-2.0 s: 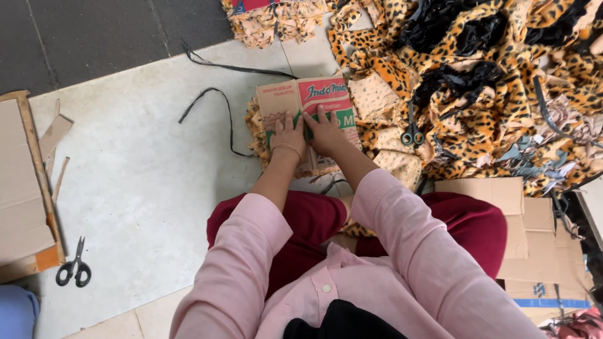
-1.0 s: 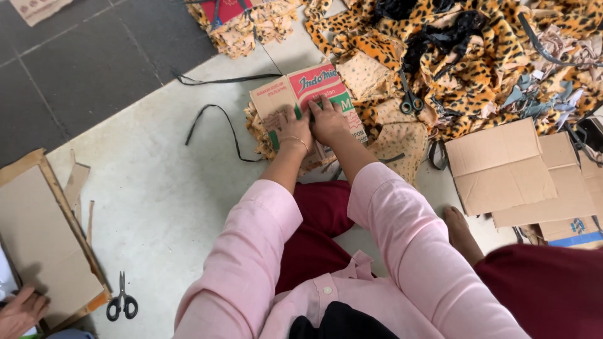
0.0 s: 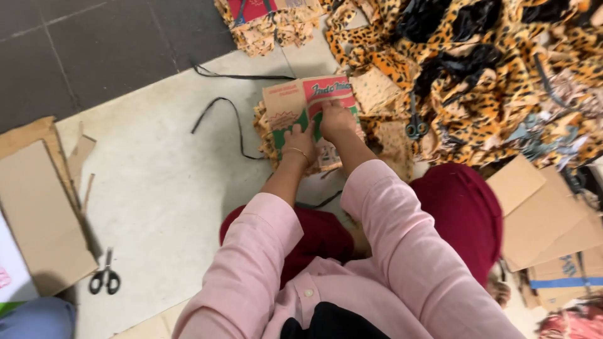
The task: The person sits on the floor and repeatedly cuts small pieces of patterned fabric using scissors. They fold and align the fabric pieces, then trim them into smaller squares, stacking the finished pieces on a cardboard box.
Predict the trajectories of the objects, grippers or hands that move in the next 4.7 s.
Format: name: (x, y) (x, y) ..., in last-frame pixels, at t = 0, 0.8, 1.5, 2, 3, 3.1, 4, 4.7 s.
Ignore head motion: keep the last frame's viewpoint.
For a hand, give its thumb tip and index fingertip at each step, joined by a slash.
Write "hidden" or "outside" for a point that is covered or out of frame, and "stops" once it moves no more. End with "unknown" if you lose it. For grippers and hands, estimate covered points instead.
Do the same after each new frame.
peach spotted fabric piece: (375, 90) (373, 78) (338, 135) (329, 135) (319, 91) (319, 89) (320, 101) (320, 105)
left hand: (319, 150)/(312, 121) (323, 145)/(314, 118) (311, 116)/(315, 125) (312, 132)/(307, 109) (312, 106)/(309, 85) (319, 117)/(313, 93) (323, 136)/(297, 105) (324, 142)/(301, 124)
right hand: (325, 117)/(326, 109) (376, 94)/(377, 94) (367, 91)/(366, 88) (340, 132)/(347, 126) (327, 102)/(321, 86) (322, 115)/(316, 96) (314, 102)/(323, 92) (314, 108)/(320, 84)

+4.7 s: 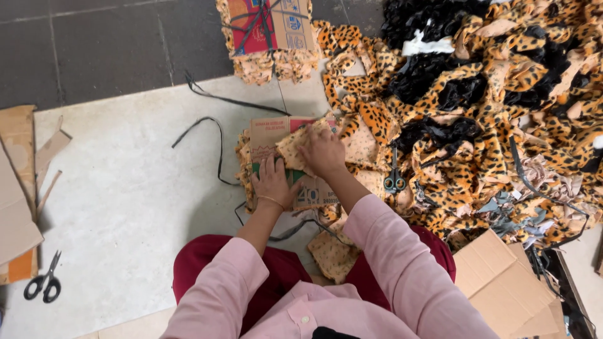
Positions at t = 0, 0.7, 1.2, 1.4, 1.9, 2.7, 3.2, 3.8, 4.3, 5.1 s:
peach spotted fabric piece: (305, 145) (309, 132) (305, 132) (306, 134) (311, 128) stops
angular peach spotted fabric piece: (362, 144) (362, 144) (362, 144) (362, 144) (366, 144) (344, 155) (277, 143) (276, 152) (288, 151) (277, 144)
left hand: (300, 183)/(281, 161) (301, 184)/(284, 158) (302, 183)/(283, 159) (307, 171)/(287, 157) (355, 176)/(358, 159) (341, 160)/(340, 157) (257, 159)/(256, 149) (263, 155)/(288, 147) (266, 147)/(252, 137) (253, 147)/(259, 133)
right hand: (297, 148)/(308, 126) (286, 148)/(301, 123) (287, 154)/(293, 128) (308, 152)/(312, 130) (380, 163)/(379, 162) (368, 154)/(372, 143) (300, 144)/(309, 120) (293, 161)/(305, 100) (305, 146)/(316, 117) (297, 138)/(289, 124)

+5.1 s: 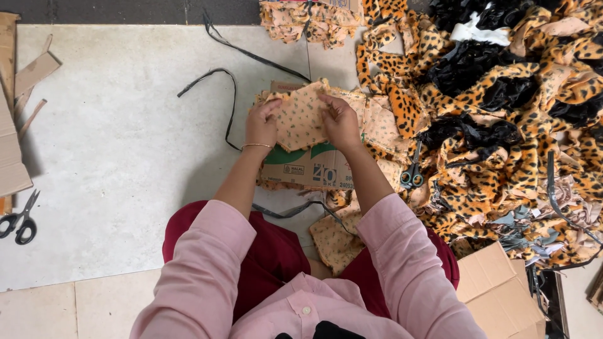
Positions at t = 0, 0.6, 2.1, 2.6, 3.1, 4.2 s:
rectangular peach spotted fabric piece: (381, 124) (381, 124) (381, 124) (383, 124) (400, 122) (338, 151)
left hand: (272, 115)/(282, 100) (284, 105)/(283, 84) (276, 154)/(265, 128) (350, 149)/(353, 118) (383, 172)/(383, 131) (321, 149)/(309, 136)
right hand: (325, 113)/(319, 96) (327, 108)/(330, 95) (357, 168)/(367, 149) (389, 156)/(395, 147) (419, 140)/(420, 136) (372, 166)/(366, 152)

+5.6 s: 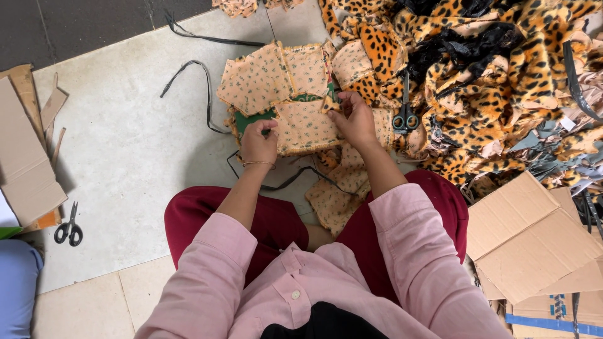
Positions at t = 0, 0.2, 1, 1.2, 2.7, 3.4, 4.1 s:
long peach spotted fabric strip: (345, 185) (345, 185) (345, 185) (345, 185) (359, 158) (365, 166) (357, 176)
left hand: (275, 134)/(276, 128) (276, 135)/(277, 129) (275, 136)/(279, 129) (275, 133)/(283, 124) (366, 138)/(355, 94) (374, 157)/(371, 152) (371, 151)/(370, 143)
right hand: (331, 115)/(341, 100) (330, 113)/(338, 97) (340, 97)/(337, 107) (346, 97)/(341, 108) (388, 111)/(391, 101) (396, 110)/(400, 107) (401, 136)/(405, 133)

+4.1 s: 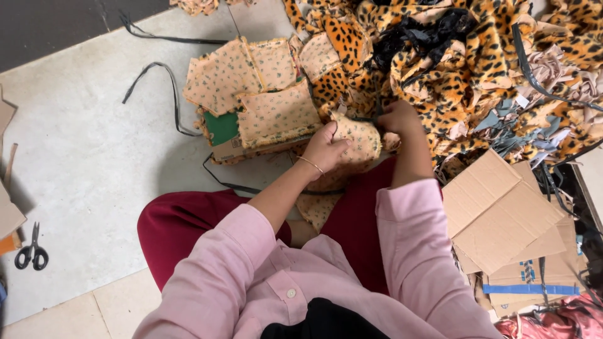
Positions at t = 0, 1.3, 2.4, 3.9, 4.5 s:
long peach spotted fabric strip: (337, 168) (332, 159) (337, 140) (331, 149) (330, 148)
dark green-handled scissors: (380, 111) (399, 135) (387, 110) (372, 109) (371, 110)
left hand: (349, 142)/(347, 133) (349, 127)/(345, 109) (335, 90)/(321, 70) (339, 116)/(338, 56) (334, 117)/(332, 56)
right hand: (377, 125)/(380, 121) (407, 152)/(393, 139) (392, 128)/(383, 114) (384, 127)/(373, 116) (385, 128)/(375, 118)

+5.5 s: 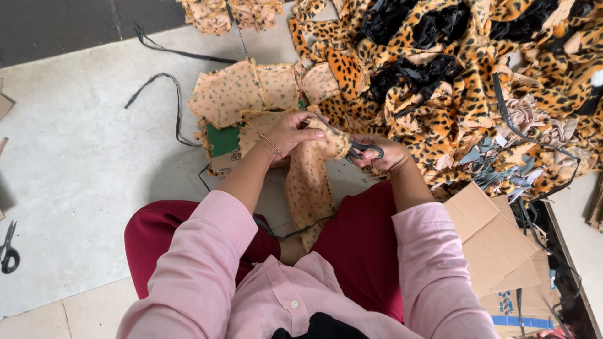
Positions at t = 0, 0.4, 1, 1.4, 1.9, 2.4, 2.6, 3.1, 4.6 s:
long peach spotted fabric strip: (309, 177) (307, 179) (306, 182) (305, 183) (305, 183) (303, 186) (302, 188) (303, 202) (303, 202)
small peach and leopard fabric cutting: hidden hidden hidden hidden hidden hidden hidden (324, 144) (231, 140)
dark green-handled scissors: (352, 145) (344, 148) (341, 148) (339, 150) (335, 148) (330, 149) (331, 149) (355, 136) (333, 153)
left hand: (326, 138)/(327, 120) (322, 142)/(319, 130) (321, 145)/(317, 130) (322, 153)/(319, 137) (321, 155)/(320, 140) (321, 154)/(320, 140) (320, 156)/(319, 142) (322, 162)/(328, 146) (208, 158)/(203, 132)
right hand: (362, 157)/(350, 153) (356, 160)/(344, 154) (349, 163)/(340, 152) (352, 166)/(342, 157) (347, 163)/(339, 155) (343, 162)/(336, 159) (340, 165)/(339, 156) (356, 156)/(365, 145) (252, 125)/(248, 117)

